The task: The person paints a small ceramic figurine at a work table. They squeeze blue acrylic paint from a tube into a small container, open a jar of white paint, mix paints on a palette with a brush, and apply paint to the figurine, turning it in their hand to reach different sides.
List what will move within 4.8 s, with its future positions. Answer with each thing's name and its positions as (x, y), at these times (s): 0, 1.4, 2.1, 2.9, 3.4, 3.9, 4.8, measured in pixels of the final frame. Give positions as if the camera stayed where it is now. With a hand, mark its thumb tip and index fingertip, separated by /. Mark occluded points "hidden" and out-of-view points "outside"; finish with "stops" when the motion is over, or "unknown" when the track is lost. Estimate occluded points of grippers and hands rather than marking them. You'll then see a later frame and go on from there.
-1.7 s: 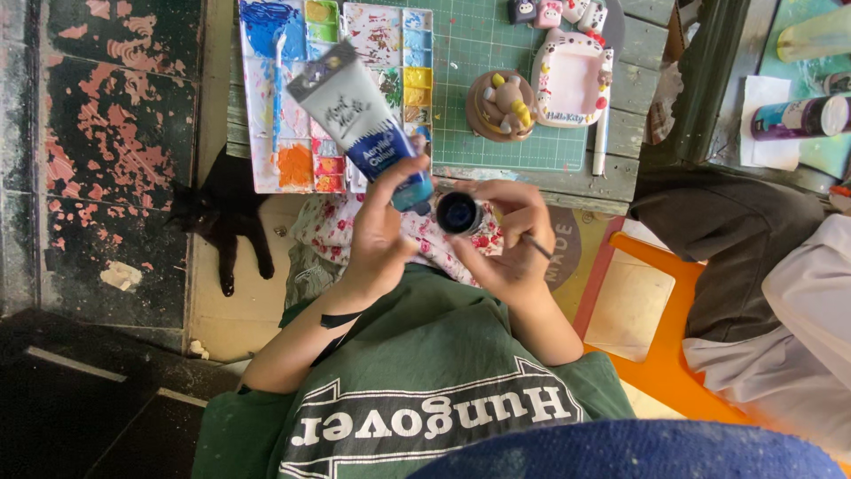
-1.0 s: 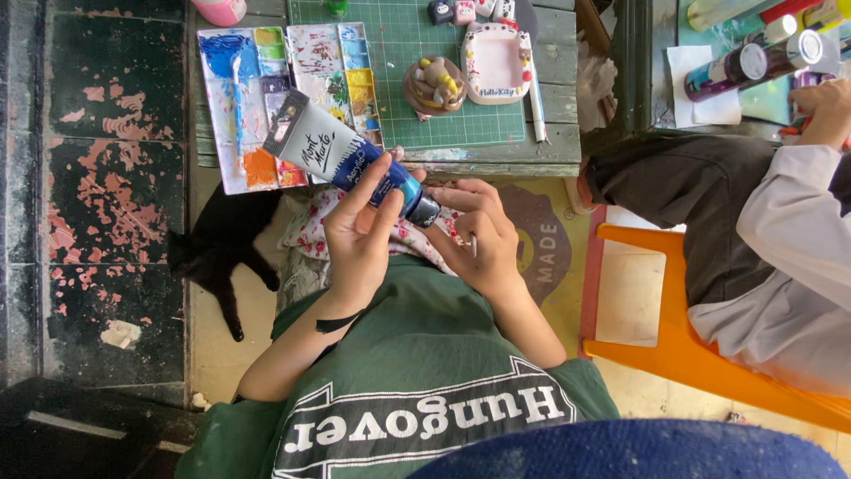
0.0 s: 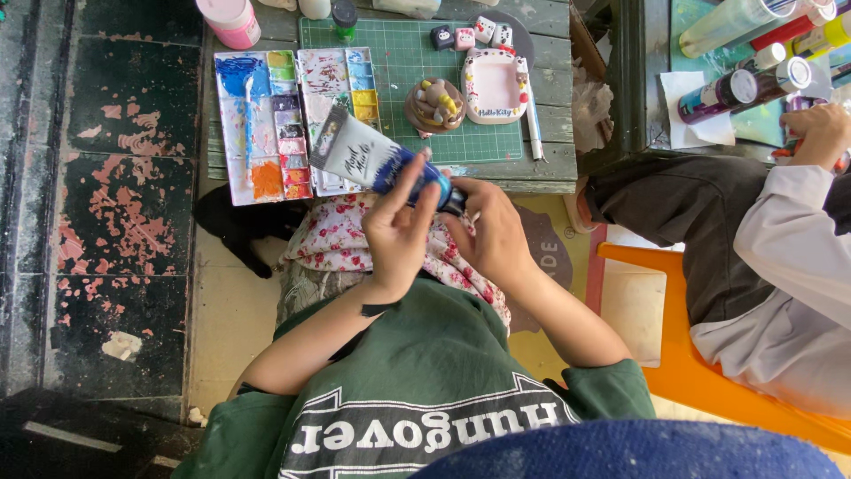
blue acrylic paint tube: (379, 160) (452, 95) outside outside stops
black paint tube cap: (455, 201) (490, 171) (349, 11) outside stops
thin grey paintbrush: hidden (486, 216) (627, 146) (536, 26) (600, 72) (650, 75) (568, 161)
white paint jar: (315, 7) (315, 7) (315, 7) outside (534, 88) (559, 93) (517, 158)
white jar lid: hidden outside outside outside (498, 53) (464, 32) (298, 21)
left hand: (438, 193)/(428, 161) (478, 149)/(492, 124) outside (418, 34)/outside (522, 68)/(500, 57) (474, 34)/(463, 62) (397, 134)/(381, 89)
right hand: (447, 221)/(472, 213) (503, 127)/(471, 140) (646, 130)/(620, 143) (486, 86)/(526, 68) (527, 125)/(575, 104) (556, 110)/(617, 105) (517, 165)/(562, 156)

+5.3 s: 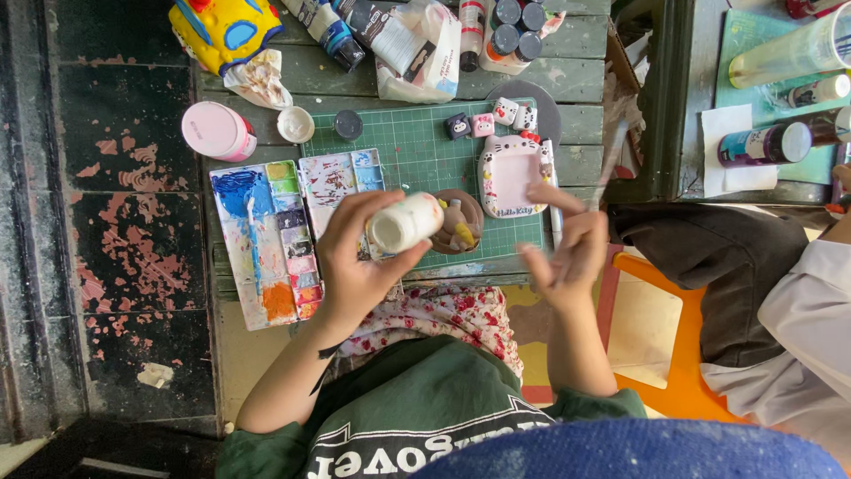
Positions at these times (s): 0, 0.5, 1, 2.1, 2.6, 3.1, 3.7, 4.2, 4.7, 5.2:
thin grey paintbrush: (601, 186) (652, 230) (639, 217) (613, 216) (554, 266) (540, 237) (603, 214) (638, 225) (500, 258) (469, 291)
white paint jar: (404, 222) (420, 168) (422, 166) (413, 171) (402, 175) (388, 171) (378, 166) (413, 144) stops
blue and white stirring tool: (254, 247) (254, 247) (255, 238) (506, 205) (447, 245) (446, 223) (500, 213) (536, 218) (420, 280) (325, 253)
left hand: (426, 247)/(401, 202) (428, 189)/(407, 146) (268, 248)/(250, 243) (416, 183)/(411, 144) (398, 188)/(402, 160) (385, 185)/(396, 155) (386, 180)/(381, 146) (428, 164)/(412, 126) (414, 289)/(428, 261) (345, 249)/(328, 241)
right hand: (523, 242)/(565, 238) (620, 222)/(635, 237) (600, 216)/(615, 226) (547, 223)/(556, 222) (472, 287)/(479, 277) (474, 252)/(482, 248) (556, 227)/(569, 225) (601, 234)/(612, 233) (440, 287)/(457, 279) (476, 303)/(482, 289)

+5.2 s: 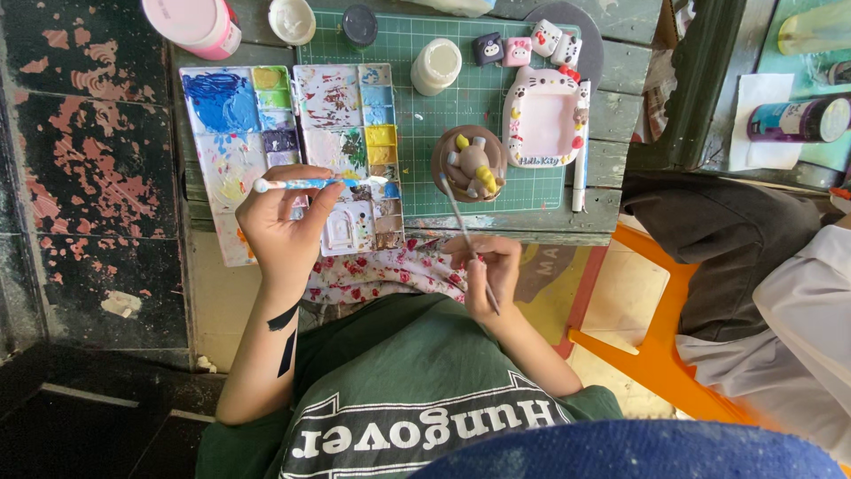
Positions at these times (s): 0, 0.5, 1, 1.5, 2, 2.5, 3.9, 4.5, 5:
thin grey paintbrush: (469, 245) (429, 248) (419, 249) (411, 248) (411, 248) (415, 250) (432, 253) (432, 251) (441, 247)
blue and white stirring tool: (319, 184) (333, 206) (345, 213) (342, 214) (338, 215) (336, 215) (292, 213) stops
left hand: (338, 184)/(320, 173) (347, 204)/(327, 198) (361, 210)/(345, 202) (357, 210)/(343, 201) (353, 210)/(337, 203) (352, 210)/(335, 205) (312, 209)/(293, 202) stops
right hand: (476, 258)/(483, 244) (431, 255)/(439, 247) (419, 256)/(428, 247) (413, 256)/(422, 248) (414, 254)/(421, 247) (415, 256)/(424, 250) (429, 251)/(437, 246) (430, 250)/(437, 246) (436, 243)/(443, 241)

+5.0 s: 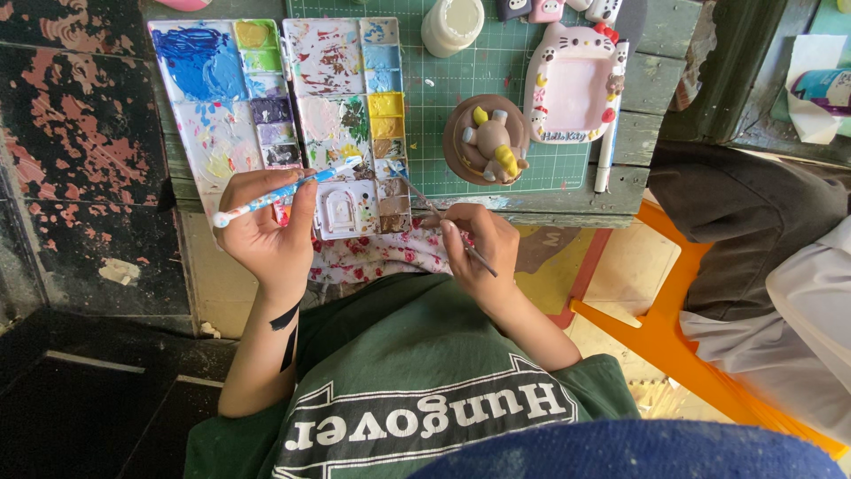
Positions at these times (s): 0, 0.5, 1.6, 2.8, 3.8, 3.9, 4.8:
right hand: (443, 220)/(451, 218) (441, 213)/(444, 211) (443, 196)/(442, 201) (445, 189)/(442, 198) stops

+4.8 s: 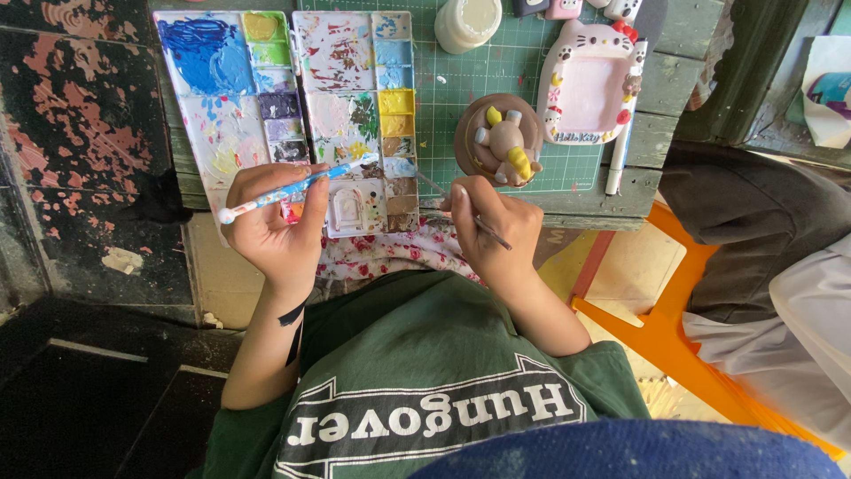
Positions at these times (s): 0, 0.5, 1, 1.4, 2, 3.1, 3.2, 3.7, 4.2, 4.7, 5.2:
blue and white stirring tool: (298, 186) (297, 188) (297, 192) (305, 193) (314, 185) (320, 183) (319, 184) (320, 185) (323, 186) (319, 189) (204, 154)
left hand: (322, 179)/(298, 171) (317, 181)/(294, 175) (319, 182)/(296, 179) (325, 179)/(301, 180) (332, 180)/(311, 185) (329, 181)/(313, 179) (328, 182)/(314, 182) (329, 184)/(314, 182) (328, 184)/(313, 179) (325, 186)/(310, 181) (238, 171)/(218, 159)
right hand: (457, 187)/(453, 194) (453, 189)/(451, 198) (450, 192)/(449, 195) (451, 192)/(451, 199) (451, 194)/(450, 196) (447, 191)/(447, 197) (450, 189)/(450, 196) (447, 189)/(447, 196) (446, 195)/(446, 201) (443, 206)/(448, 203) (443, 207)/(449, 207)

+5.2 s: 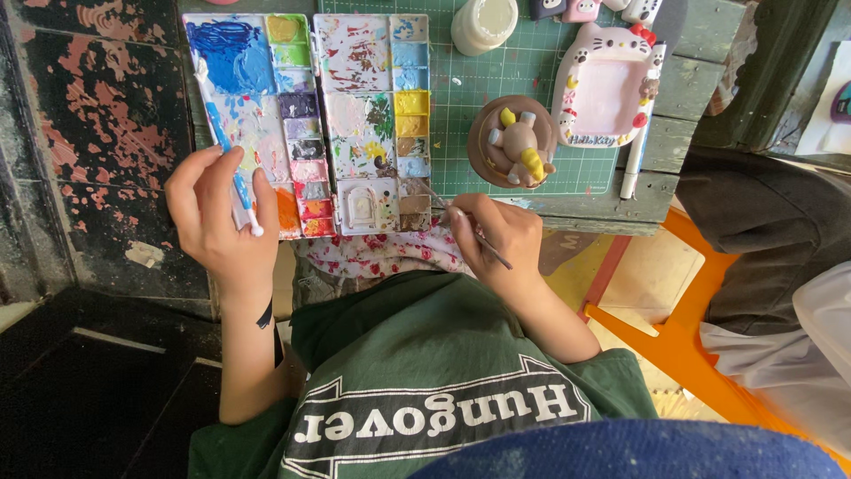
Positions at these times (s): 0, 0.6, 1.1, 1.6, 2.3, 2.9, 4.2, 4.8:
thin grey paintbrush: (464, 224) (471, 214) (472, 221) (464, 217) (468, 224) (464, 229) (558, 216) (626, 202)
blue and white stirring tool: (227, 150) (255, 127) stops
ceramic figurine with brown top: (512, 142) (512, 142) (512, 142) (512, 142) (512, 142) (512, 142) (482, 142) (487, 168)
left hand: (258, 169)/(239, 157) (308, 182)/(267, 158) (330, 177)/(302, 152) (353, 178)/(328, 151) (361, 181)/(338, 155) (360, 152)/(366, 127) (451, 193)/(475, 63) (463, 210)/(509, 119)
right hand: (456, 208)/(461, 208) (460, 197)/(463, 201) (464, 197)/(462, 201) (456, 191)/(459, 198) (453, 219)/(457, 214) (450, 226)/(456, 220) (536, 202)/(545, 200) (616, 188)/(610, 180)

